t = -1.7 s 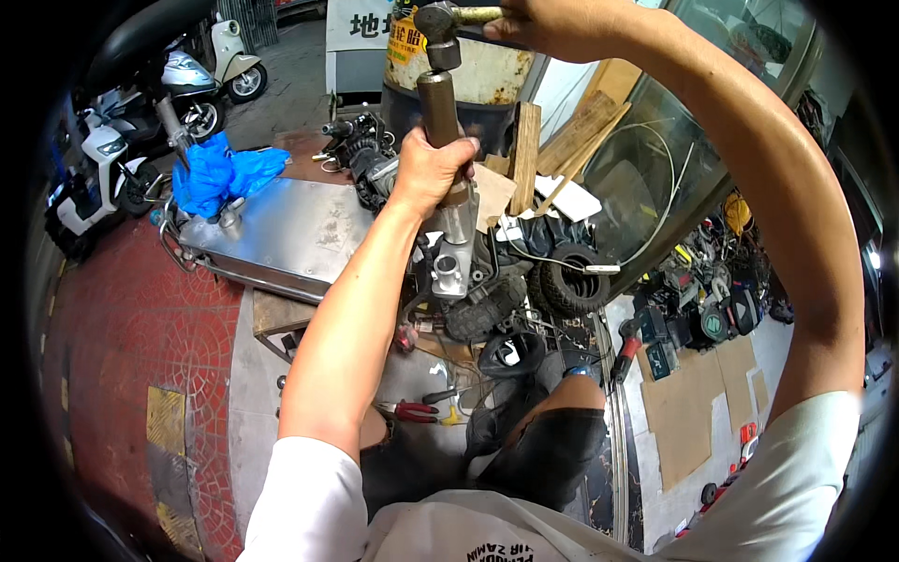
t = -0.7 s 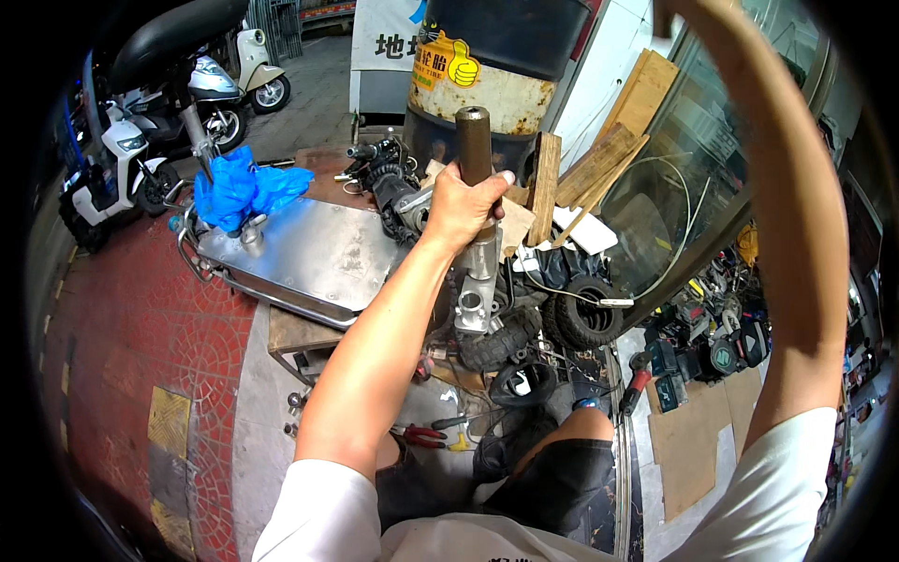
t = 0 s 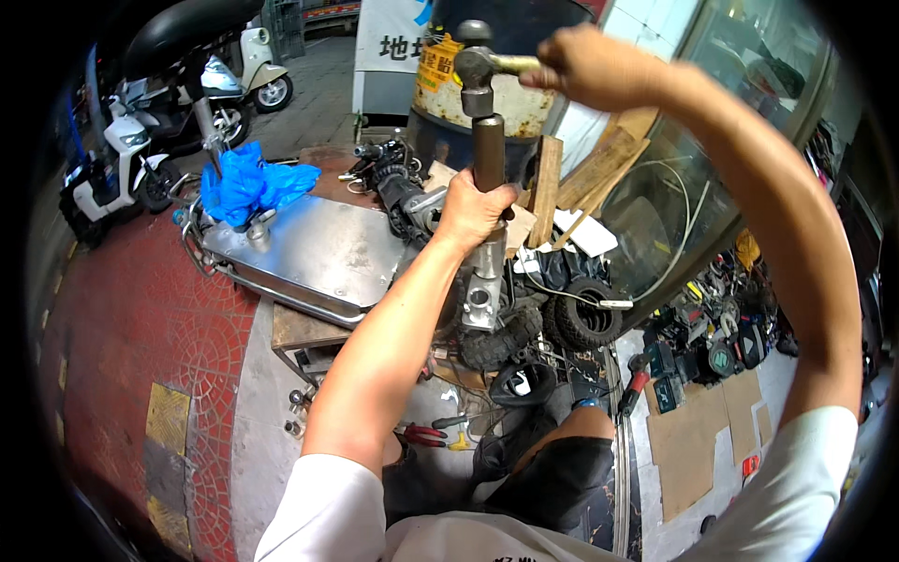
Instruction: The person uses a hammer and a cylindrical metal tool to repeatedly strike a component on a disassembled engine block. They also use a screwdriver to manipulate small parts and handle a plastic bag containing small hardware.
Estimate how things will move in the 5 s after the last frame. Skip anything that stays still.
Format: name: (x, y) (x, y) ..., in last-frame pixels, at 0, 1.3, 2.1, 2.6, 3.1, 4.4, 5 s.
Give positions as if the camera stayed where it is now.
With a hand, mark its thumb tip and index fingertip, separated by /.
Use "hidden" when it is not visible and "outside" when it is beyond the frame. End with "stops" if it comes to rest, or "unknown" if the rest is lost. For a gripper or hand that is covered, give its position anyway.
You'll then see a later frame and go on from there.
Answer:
ball-peen hammer: (513, 66) (745, 89) (661, 82) (704, 62) hidden (559, 62) hidden
cylindrical metal driver tube: (489, 169) (472, 167) (477, 165) (519, 169) (498, 167) (485, 164) (436, 166)
left hand: (514, 183)/(503, 184) (506, 174)/(490, 180) (513, 184)/(501, 191) (527, 188)/(516, 192) (516, 189)/(505, 190) (516, 181)/(507, 185) (412, 129)/(446, 146)
right hand: (522, 76)/(557, 73) outside (547, 43)/(579, 43) (573, 6)/(594, 21) unknown

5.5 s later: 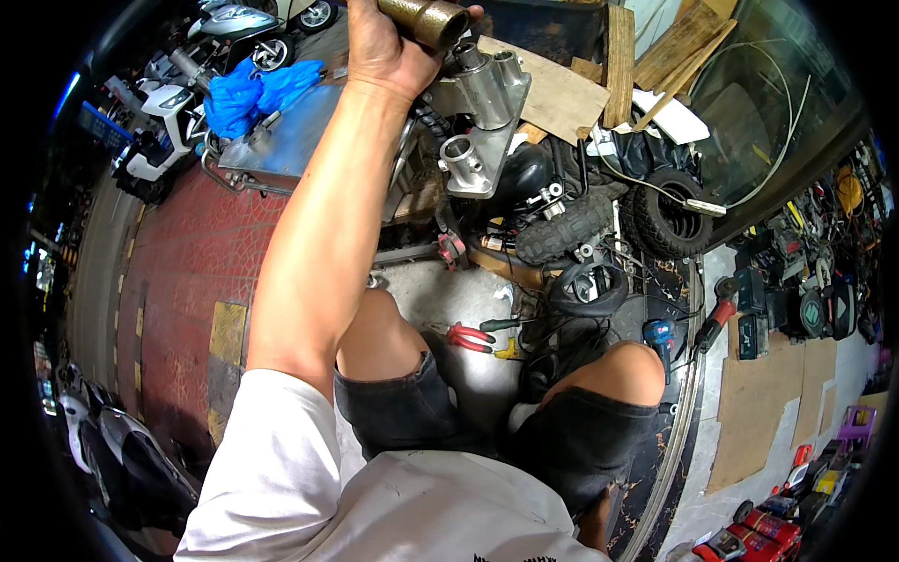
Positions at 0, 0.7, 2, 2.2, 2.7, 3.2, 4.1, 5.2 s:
cylindrical metal driver tube: (414, 14) (378, 3) outside outside outside outside outside outside
left hand: outside outside outside outside/(462, 1) outside/(481, 3) outside/(495, 14) (508, 6)/(504, 20) (506, 8)/(502, 22)
right hand: (609, 485)/(595, 479) (609, 470)/(595, 464) (550, 450)/(545, 453) (556, 454)/(552, 456) (670, 430)/(675, 426) unknown

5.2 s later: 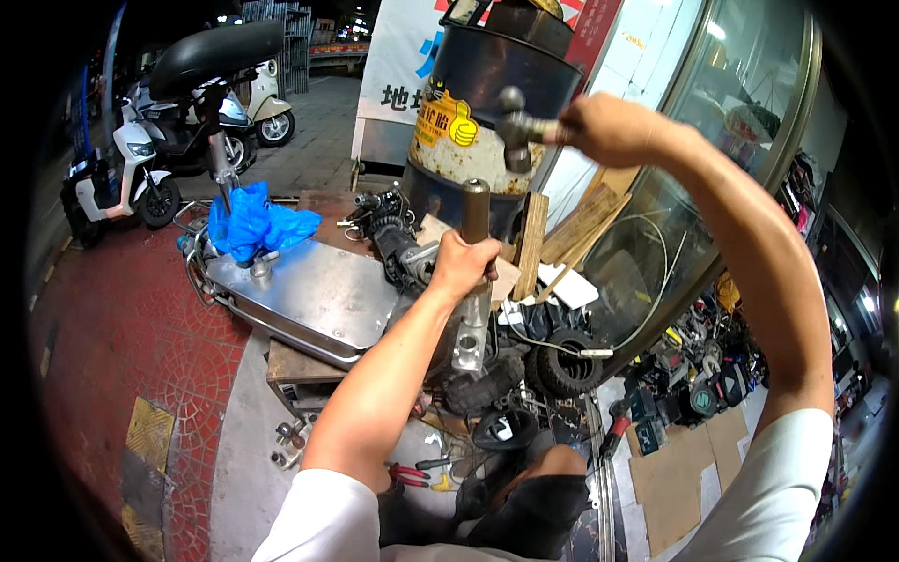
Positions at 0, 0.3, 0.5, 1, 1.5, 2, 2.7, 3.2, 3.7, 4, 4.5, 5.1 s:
ball-peen hammer: (545, 131) (631, 91) (507, 136) (505, 137) (596, 408) (609, 417) (626, 428) (601, 364) (550, 283) (558, 135) (505, 140) (487, 138)
cylindrical metal driver tube: (476, 225) (475, 226) (474, 226) (474, 220) (468, 250) (466, 255) (462, 227) (467, 221) stops
left hand: (497, 244)/(493, 254) (498, 244)/(493, 254) (496, 251)/(492, 259) (496, 245)/(491, 252) (434, 193)/(455, 210) (446, 191)/(460, 207) (484, 210)/(480, 218) (496, 218)/(489, 226) (495, 230)/(487, 236) (499, 237)/(489, 248) (494, 239)/(490, 249) (491, 236)/(486, 245)
right hand: (547, 129)/(577, 133) (563, 21)/(573, 49) (504, 140)/(542, 140) (511, 149)/(545, 151) (606, 425)/(611, 435) outside (629, 445)/(629, 459) (627, 388)/(631, 406) (628, 307)/(634, 324) (571, 148)/(588, 171) (511, 146)/(543, 146) (505, 146)/(544, 145)

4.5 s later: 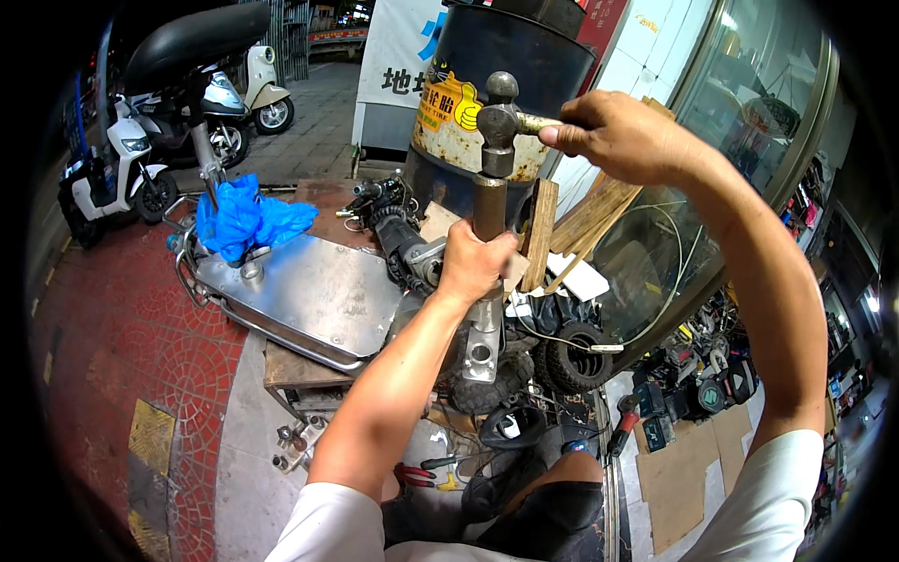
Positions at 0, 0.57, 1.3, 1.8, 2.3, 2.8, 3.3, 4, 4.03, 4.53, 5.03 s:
ball-peen hammer: (531, 125) (520, 121) (581, 16) (613, 196) outside outside stops
cylindrical metal driver tube: (489, 222) (485, 218) (492, 223) (469, 220) (534, 174) (657, 489) (610, 522) (604, 524) (604, 522) hidden hidden
left hand: (509, 236)/(504, 247) (506, 233)/(500, 243) (515, 238)/(510, 248) (503, 231)/(495, 236) (587, 149)/(580, 158) (624, 485)/(634, 477) (445, 248)/(442, 222) (250, 508)/(257, 515) (259, 507)/(265, 514) (289, 470)/(289, 476) (270, 446)/(274, 463)
right hand: (534, 132)/(567, 133) (527, 132)/(570, 131) (581, 37)/(603, 55) (613, 220)/(631, 226) outside (662, 497)/(640, 486) (595, 528)/(592, 533) (588, 534)/(595, 545) (587, 533)/(595, 544) (678, 435)/(678, 433) (473, 465)/(482, 467)

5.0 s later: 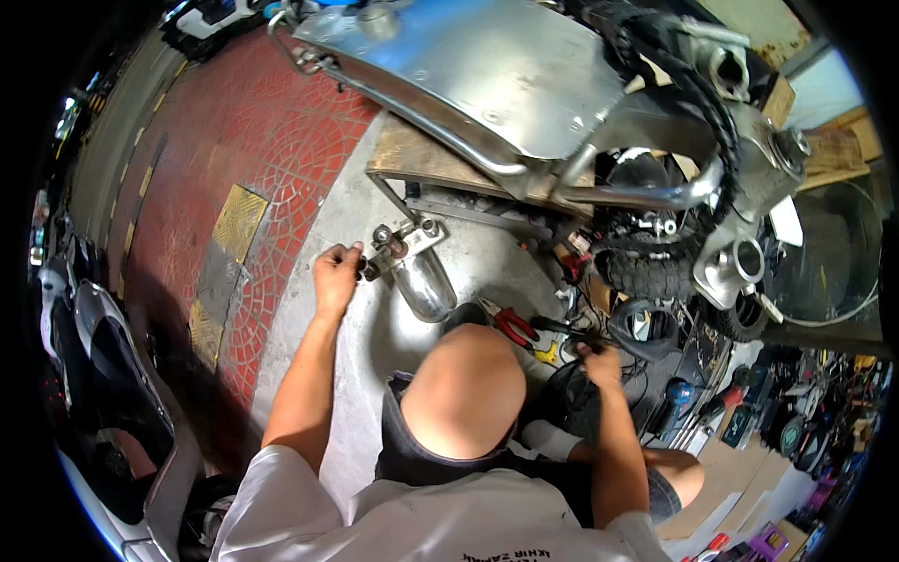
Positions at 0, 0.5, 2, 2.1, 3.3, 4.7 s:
yellow T-handle screwdriver: (552, 354) (543, 353) (539, 516) (524, 492) (779, 522) hidden
left hand: (356, 247)/(353, 269) (341, 317)/(339, 323) outside outside (547, 49)/(531, 29) (523, 73)/(525, 40)
right hand: (581, 346)/(588, 353) (546, 349)/(558, 353) (546, 511)/(535, 511) (525, 487)/(518, 492) (805, 503)/(807, 488) (718, 272)/(712, 270)

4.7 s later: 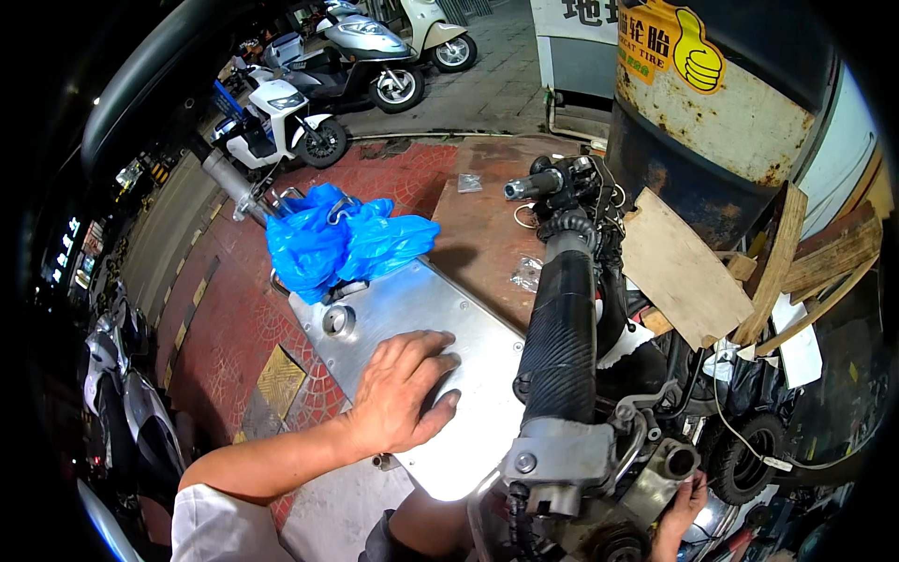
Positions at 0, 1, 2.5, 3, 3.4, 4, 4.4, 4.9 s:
small clear plastic bag of hardware: (527, 274) hidden outside outside outside outside stops
left hand: (450, 398)/(452, 363) (531, 263)/(526, 270) outside outside outside outside stops
right hand: (692, 477)/(687, 472) (711, 522)/(706, 518) outside outside outside outside outside outside

